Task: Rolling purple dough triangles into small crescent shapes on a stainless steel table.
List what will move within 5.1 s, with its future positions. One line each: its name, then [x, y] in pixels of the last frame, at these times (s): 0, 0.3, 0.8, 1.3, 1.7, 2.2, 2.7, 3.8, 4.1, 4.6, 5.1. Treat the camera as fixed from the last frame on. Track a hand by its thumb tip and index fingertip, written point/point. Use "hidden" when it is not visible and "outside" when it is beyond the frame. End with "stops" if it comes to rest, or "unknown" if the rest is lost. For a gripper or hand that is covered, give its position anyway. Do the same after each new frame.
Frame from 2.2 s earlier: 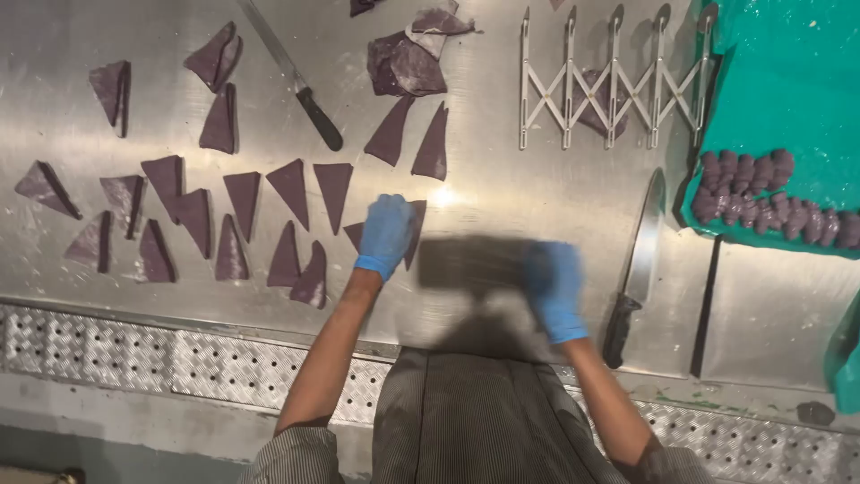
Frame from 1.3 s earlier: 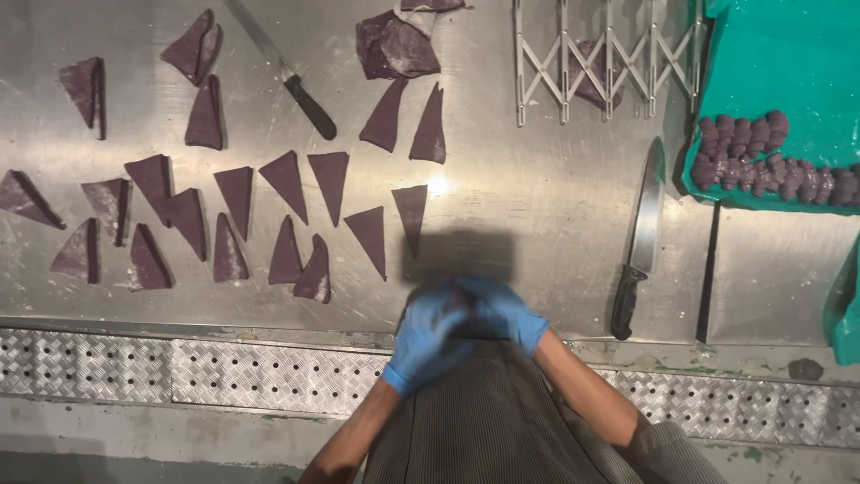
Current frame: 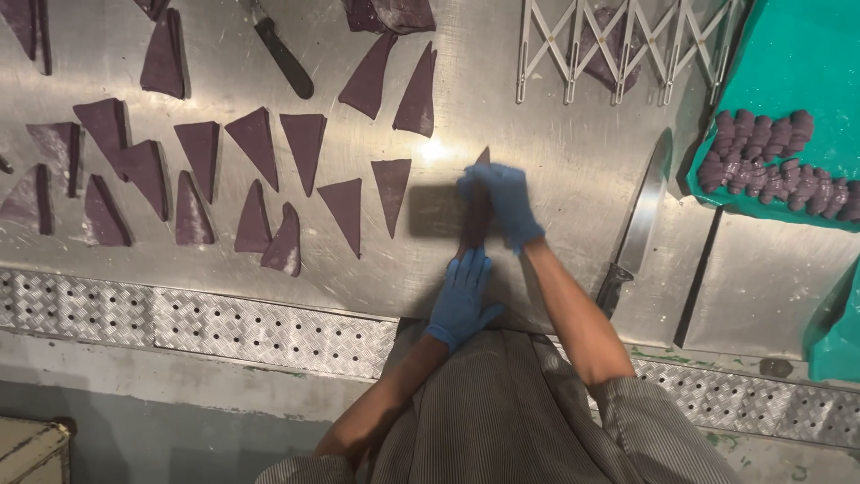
purple dough triangle: [477, 215] [477, 189] [481, 170] [480, 202] [478, 215] [477, 216] [473, 217] [477, 214] [475, 230] [478, 204] [479, 185]
left hand: [501, 308]/[485, 259] [504, 311]/[486, 262] [507, 311]/[490, 263] [501, 319]/[505, 271] [443, 271]/[457, 258] [464, 261]/[461, 249] [446, 281]/[456, 265] [473, 309]/[470, 260] [486, 354]/[470, 290] [487, 312]/[472, 249] [486, 263]/[472, 217]
right hand: [476, 169]/[467, 173] [480, 103]/[470, 110] [485, 53]/[474, 64] [495, 73]/[500, 50] [499, 282]/[494, 264] [485, 268]/[489, 259] [489, 286]/[488, 267] [478, 296]/[486, 256] [472, 321]/[477, 285] [472, 283]/[479, 248] [481, 247]/[482, 221]

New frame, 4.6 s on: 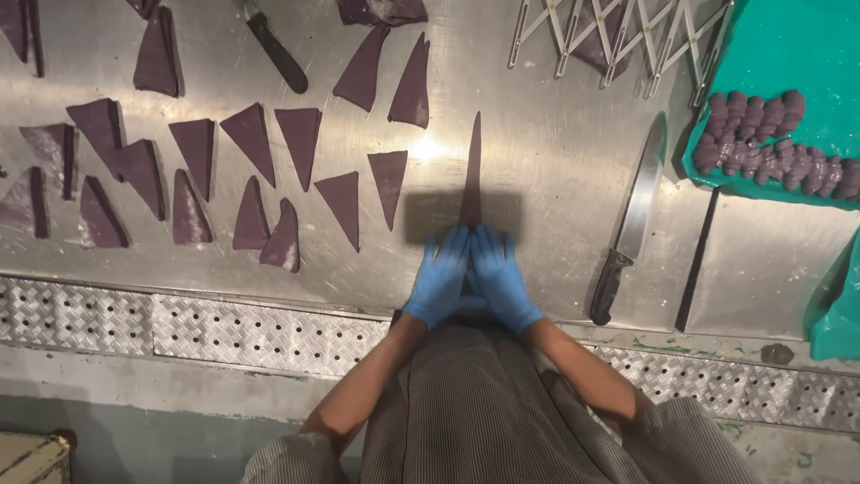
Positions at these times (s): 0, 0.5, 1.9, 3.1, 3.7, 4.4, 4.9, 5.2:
purple dough triangle: [472, 191] [472, 172] [471, 183] [510, 214] [552, 218] [604, 210] [673, 198] [780, 142]
left hand: [482, 299]/[466, 236] [480, 250]/[466, 203] [459, 193]/[463, 175] [504, 242]/[519, 205] [549, 237]/[560, 210] [624, 224]/[629, 193] [651, 194]/[637, 155] [613, 186]/[603, 155]
right hand: [467, 270]/[473, 235] [475, 234]/[475, 208] [473, 206]/[486, 150] [524, 231]/[524, 173] [582, 227]/[589, 174] [637, 220]/[643, 177] [704, 201]/[695, 194] [799, 138]/[800, 162]

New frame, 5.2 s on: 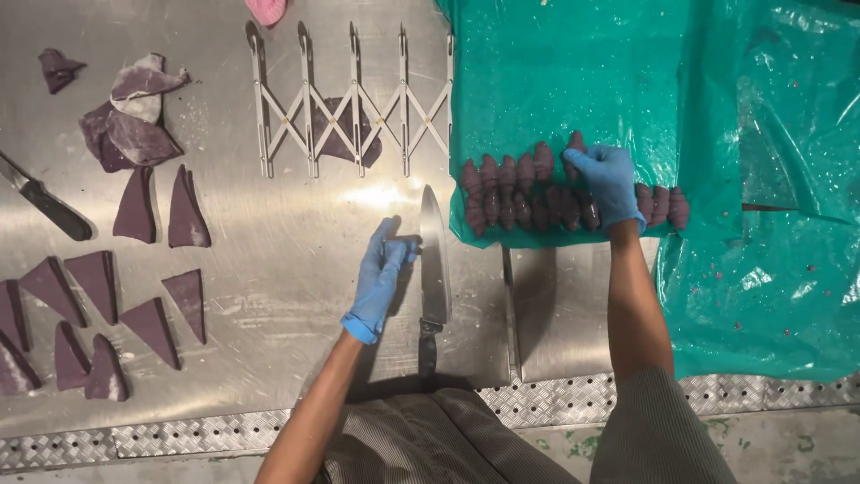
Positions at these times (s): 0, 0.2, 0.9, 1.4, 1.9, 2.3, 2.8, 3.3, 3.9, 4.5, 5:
purple dough triangle: [574, 152] [566, 149] [558, 143] stops
purple dough triangle: [187, 297] [187, 297] [187, 297] [204, 320] [277, 338] [288, 349] [286, 333] [266, 291] [267, 267] [273, 319] [293, 313]
left hand: [404, 249]/[395, 220] [400, 246]/[390, 217] [179, 324]/[171, 303] [199, 304]/[196, 295] [262, 354]/[263, 345] [307, 375]/[303, 364] [330, 391]/[306, 351] [332, 394]/[306, 351] [342, 392]/[318, 351] [260, 385]/[253, 363] [287, 365]/[292, 358]
right hand: [570, 152]/[582, 172] [558, 153]/[570, 157] [600, 163]/[602, 174] [332, 338]/[335, 328] [299, 322]/[285, 322] [268, 330]/[267, 330] [271, 324]/[270, 328] [226, 233]/[225, 239] [199, 161]/[202, 174] [303, 341]/[291, 323] [318, 362]/[316, 357]

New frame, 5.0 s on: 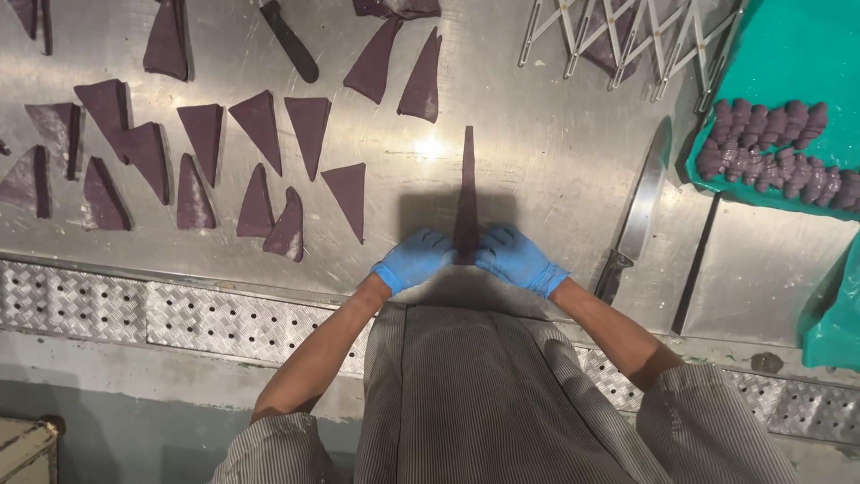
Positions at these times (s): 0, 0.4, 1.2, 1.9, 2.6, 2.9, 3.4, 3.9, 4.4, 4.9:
purple dough triangle: [466, 211] [467, 203] [452, 216] [447, 205] [451, 201] [453, 197] [452, 188] [458, 189] [462, 182] [463, 207]
left hand: [442, 260]/[448, 255] [456, 253]/[458, 226] [455, 321]/[442, 266] [452, 308]/[444, 252] [444, 257]/[446, 240] [447, 250]/[448, 235] [451, 233]/[453, 211] [458, 222]/[461, 197] [449, 188]/[455, 172] [451, 204]/[471, 195]
right hand: [481, 266]/[480, 261] [474, 259]/[478, 246] [443, 305]/[451, 269] [444, 289]/[452, 251] [457, 257]/[454, 245] [456, 253]/[454, 237] [456, 237]/[453, 212] [462, 222]/[462, 197] [460, 198]/[465, 141] [477, 217]/[466, 167]

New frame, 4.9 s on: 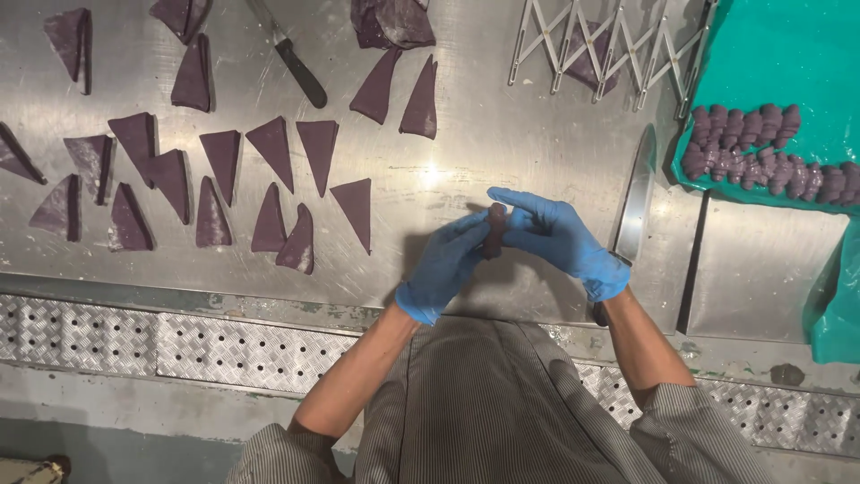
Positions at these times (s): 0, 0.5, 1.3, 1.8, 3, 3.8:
purple dough triangle: [494, 230] [509, 237] [558, 230] [608, 223] [745, 184] [821, 148]
left hand: [483, 228]/[502, 218] [499, 250]/[520, 223] [528, 246]/[541, 215] [559, 244]/[567, 212] [658, 190]/[646, 164] [523, 208]/[522, 194]
right hand: [509, 239]/[495, 192] [517, 251]/[506, 200] [555, 244]/[549, 189] [594, 238]/[590, 185] [680, 210]/[659, 208] [794, 153]/[799, 168]

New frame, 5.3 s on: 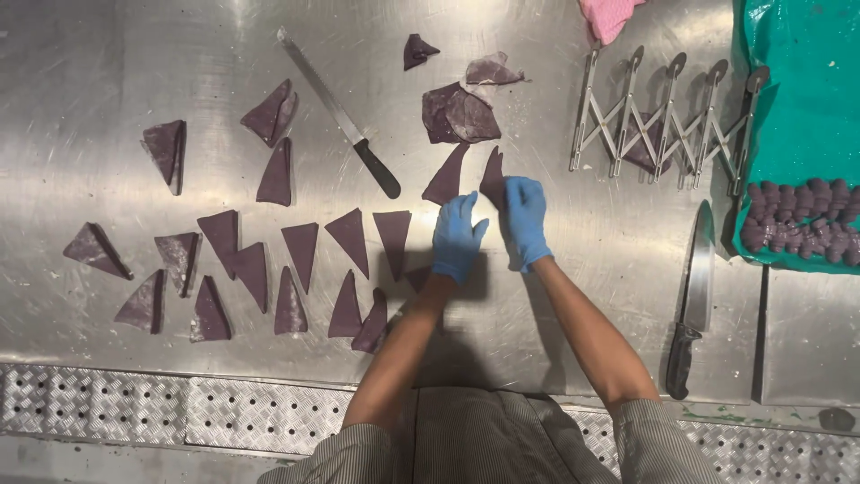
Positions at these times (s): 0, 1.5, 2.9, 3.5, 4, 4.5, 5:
flour-dusted purple dough triangle: [493, 179] [648, 217] stops
purple dough triangle: [494, 184] [550, 260] [525, 242] [525, 227] [534, 254] stops
left hand: [488, 220]/[474, 191] [543, 273]/[555, 258] [578, 342]/[552, 297] [582, 341]/[557, 297] [527, 309]/[520, 297] [513, 313]/[519, 301] [533, 298]/[532, 281]
right hand: [510, 181]/[506, 181] [578, 262]/[545, 270] [509, 173]/[500, 184] [500, 128]/[492, 142] [563, 303]/[558, 282] [557, 307]/[552, 293] [550, 298]/[550, 289]

